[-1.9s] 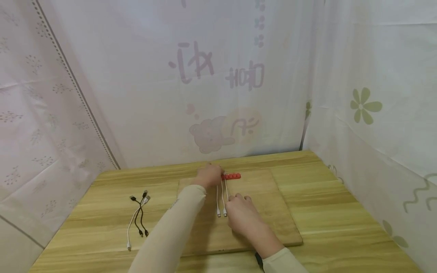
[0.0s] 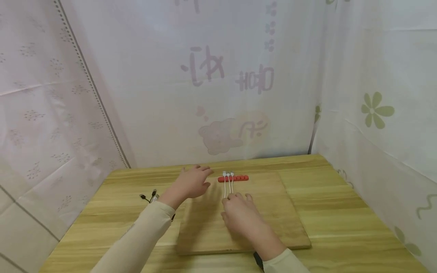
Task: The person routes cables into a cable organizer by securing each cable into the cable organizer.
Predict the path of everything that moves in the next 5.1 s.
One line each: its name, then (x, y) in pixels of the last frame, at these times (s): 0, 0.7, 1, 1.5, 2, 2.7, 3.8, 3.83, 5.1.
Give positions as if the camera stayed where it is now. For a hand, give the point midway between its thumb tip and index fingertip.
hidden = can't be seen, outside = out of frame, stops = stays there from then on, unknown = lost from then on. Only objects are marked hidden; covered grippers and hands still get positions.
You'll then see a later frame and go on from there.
black USB cable: (152, 197) (152, 197) (152, 197) (152, 197) (152, 197) (151, 206) (150, 202) (150, 202) (181, 199)
left hand: (220, 177) (187, 183) (170, 193) (161, 196) (161, 188) (162, 193) (160, 187) (160, 187) (188, 176)
right hand: (230, 210) (214, 214) (201, 218) (181, 232) (161, 235) (163, 237) (163, 238) (164, 238) (201, 232)

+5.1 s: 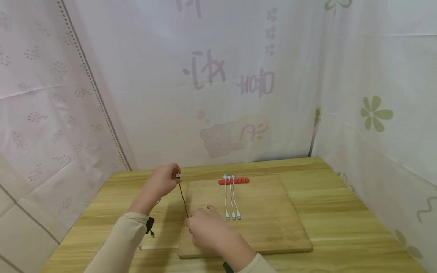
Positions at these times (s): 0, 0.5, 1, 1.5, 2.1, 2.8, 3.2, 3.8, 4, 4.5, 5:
black USB cable: (184, 199) (190, 200) (200, 199) (212, 196) (230, 194) (243, 192) (241, 192) stops
left hand: (189, 178) (195, 179) (205, 178) (217, 175) (235, 174) (249, 169) (247, 169) (245, 170) (243, 171) stops
right hand: (201, 234) (209, 234) (218, 231) (227, 226) (240, 220) (253, 219) stops

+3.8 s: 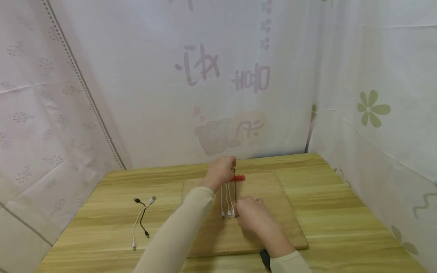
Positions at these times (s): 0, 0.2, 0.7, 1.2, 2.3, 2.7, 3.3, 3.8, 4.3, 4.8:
left hand: (241, 168) (239, 169) (239, 171) (238, 171) (240, 173) (238, 171) (228, 176) (204, 187) (198, 193) (173, 193)
right hand: (247, 219) (247, 220) (246, 219) (245, 219) (245, 223) (244, 219) (237, 215) (221, 221) (204, 235) (179, 240)

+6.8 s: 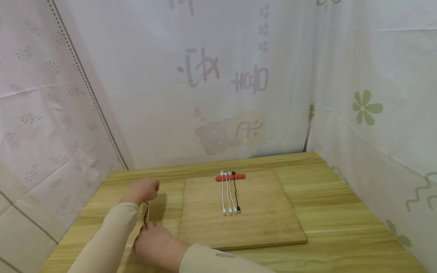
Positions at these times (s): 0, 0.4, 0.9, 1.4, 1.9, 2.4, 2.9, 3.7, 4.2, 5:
white USB cable: (148, 212) (149, 210) (155, 205) (162, 201) (181, 196) (203, 188) (219, 186) (238, 187) stops
left hand: (160, 192) (158, 190) (163, 185) (172, 179) (188, 173) (210, 168) (224, 166) (243, 165) stops
right hand: (151, 250) (157, 249) (166, 240) (176, 238) (192, 227) (211, 213) (226, 209) (248, 207) (251, 211) (250, 211)

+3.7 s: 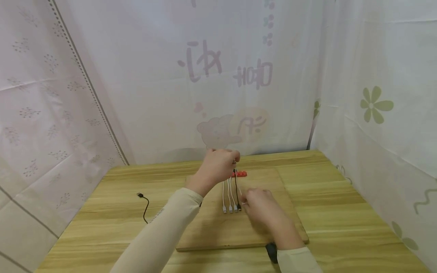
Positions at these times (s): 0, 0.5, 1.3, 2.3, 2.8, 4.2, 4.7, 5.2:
right hand: (249, 206) (252, 210) (251, 210) (254, 213) stops

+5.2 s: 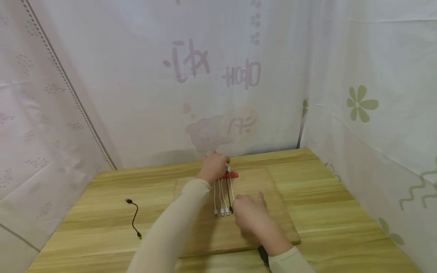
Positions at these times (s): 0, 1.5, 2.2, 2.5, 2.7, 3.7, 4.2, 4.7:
left hand: (236, 165) (205, 197) (182, 205) (156, 208) (144, 211) (140, 202) (141, 208) (141, 209)
right hand: (247, 217) (239, 204) (211, 219) (188, 227) (178, 230) (140, 246) (147, 249) (150, 248)

